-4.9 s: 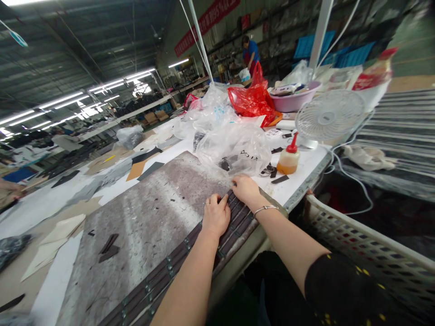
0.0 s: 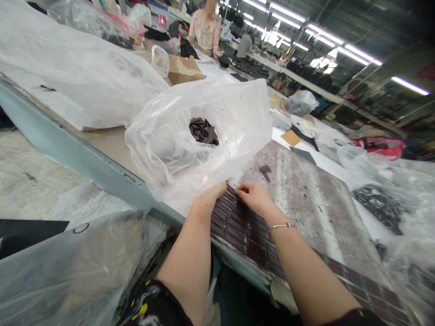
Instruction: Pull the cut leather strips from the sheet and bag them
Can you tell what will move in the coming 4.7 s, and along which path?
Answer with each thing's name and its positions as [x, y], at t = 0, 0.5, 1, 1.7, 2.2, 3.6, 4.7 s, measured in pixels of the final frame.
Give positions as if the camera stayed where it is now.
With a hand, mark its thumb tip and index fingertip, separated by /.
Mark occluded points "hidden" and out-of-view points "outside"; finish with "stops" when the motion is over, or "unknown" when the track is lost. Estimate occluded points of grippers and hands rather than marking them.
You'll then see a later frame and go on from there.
dark brown leather strip: hidden hidden [267, 176] [264, 178] [248, 200] [245, 201] hidden
left hand: [224, 184]/[224, 183] [228, 185]/[226, 181] [230, 188]/[233, 189] [236, 193]/[235, 191] [234, 192]/[234, 191] [238, 192]/[234, 188] [249, 198]/[250, 199]
right hand: [237, 192]/[237, 195] [237, 191]/[236, 193] [266, 179]/[267, 182] [268, 183]/[268, 185] [257, 203]/[252, 204] [248, 214]/[244, 200] [265, 177]/[266, 177]

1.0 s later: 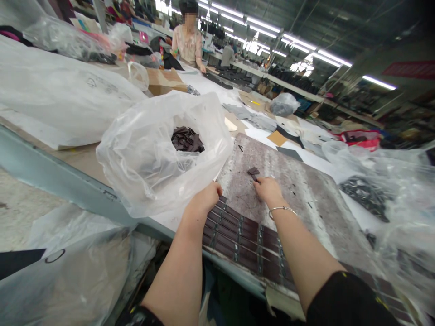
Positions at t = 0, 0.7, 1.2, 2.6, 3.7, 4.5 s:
dark brown leather strip: [256, 178] [252, 181] [237, 204] [234, 206] hidden hidden
dark brown leather strip: hidden hidden [250, 176] [250, 176] [253, 176] [252, 213]
left hand: [218, 194]/[222, 195] [225, 199]/[224, 197] [223, 198]/[223, 197] [227, 197]/[223, 193] [238, 202]/[239, 204] [241, 206]/[242, 208]
right hand: [255, 182]/[256, 184] [257, 185]/[258, 187] [246, 207]/[242, 208] [237, 219]/[233, 205] [254, 179]/[255, 179] [260, 218]/[258, 217]

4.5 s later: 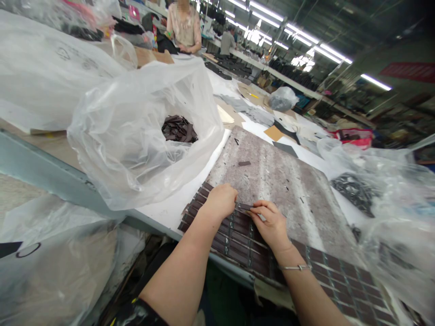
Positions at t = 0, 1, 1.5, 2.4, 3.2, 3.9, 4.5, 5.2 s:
dark brown leather strip: [244, 163] [244, 163] [244, 163] [244, 163] [245, 177] [272, 196] [272, 217] [266, 218]
left hand: [233, 200]/[234, 202] [234, 199]/[234, 201] [236, 200]/[234, 199] [248, 211]/[247, 210] [248, 209]/[247, 208] [249, 209]/[251, 212] [251, 212]/[250, 213] [251, 212]/[250, 212]
right hand: [252, 212]/[250, 211] [251, 207]/[249, 207] [248, 207]/[246, 208] [247, 171]/[247, 161] [247, 172]/[244, 171] [266, 197]/[263, 195] [269, 220]/[263, 209] [263, 218]/[258, 211]

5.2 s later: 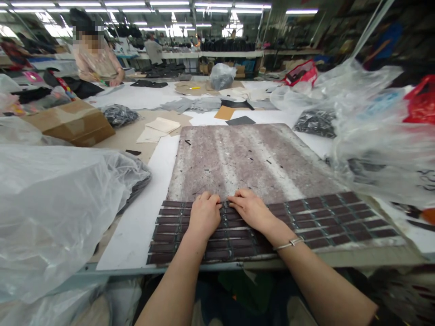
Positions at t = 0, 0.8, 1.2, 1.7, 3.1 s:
left hand: [218, 205]/[219, 205] [219, 204]/[220, 205] [219, 208]/[229, 205] [220, 209]/[228, 205] unknown
right hand: [231, 204]/[226, 199] [230, 204]/[225, 200] [235, 201]/[230, 190] [250, 205]/[239, 205] unknown

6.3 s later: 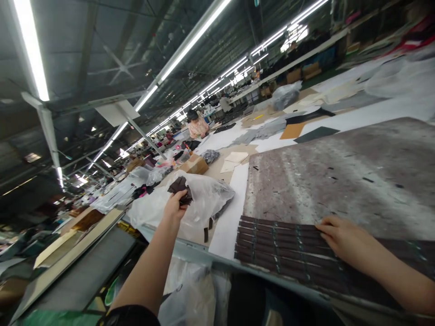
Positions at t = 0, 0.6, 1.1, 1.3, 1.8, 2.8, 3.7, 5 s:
bunch of brown leather strips: [179, 189] [192, 193] [284, 166] [295, 175] [308, 183] stops
dark brown leather strip: hidden hidden hidden hidden [293, 177] [335, 223] [337, 229] hidden
left hand: [188, 191]/[182, 192] [198, 194]/[191, 195] [285, 168]/[278, 165] [306, 177]/[298, 173] [290, 181]/[290, 176] [308, 218]/[316, 220] [313, 231]/[330, 228] [299, 196]/[302, 197]

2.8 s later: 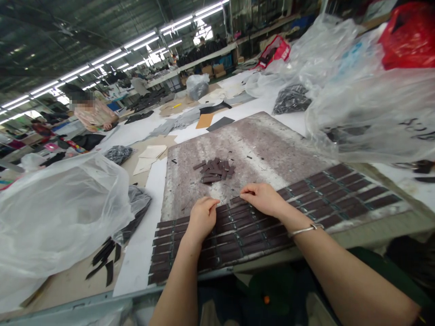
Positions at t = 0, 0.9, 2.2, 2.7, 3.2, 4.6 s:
dark brown leather strip: hidden hidden [214, 179] [223, 186] [261, 190] [256, 197]
left hand: [215, 204]/[221, 203] [220, 214]/[231, 206] [210, 184]/[213, 183] [218, 187]/[221, 186] [236, 199]/[244, 197] [240, 206]/[252, 199]
right hand: [243, 195]/[240, 197] [241, 197]/[240, 200] [249, 202]/[246, 206] [248, 189]/[245, 176] [266, 182]/[263, 183] [269, 198]/[261, 198]

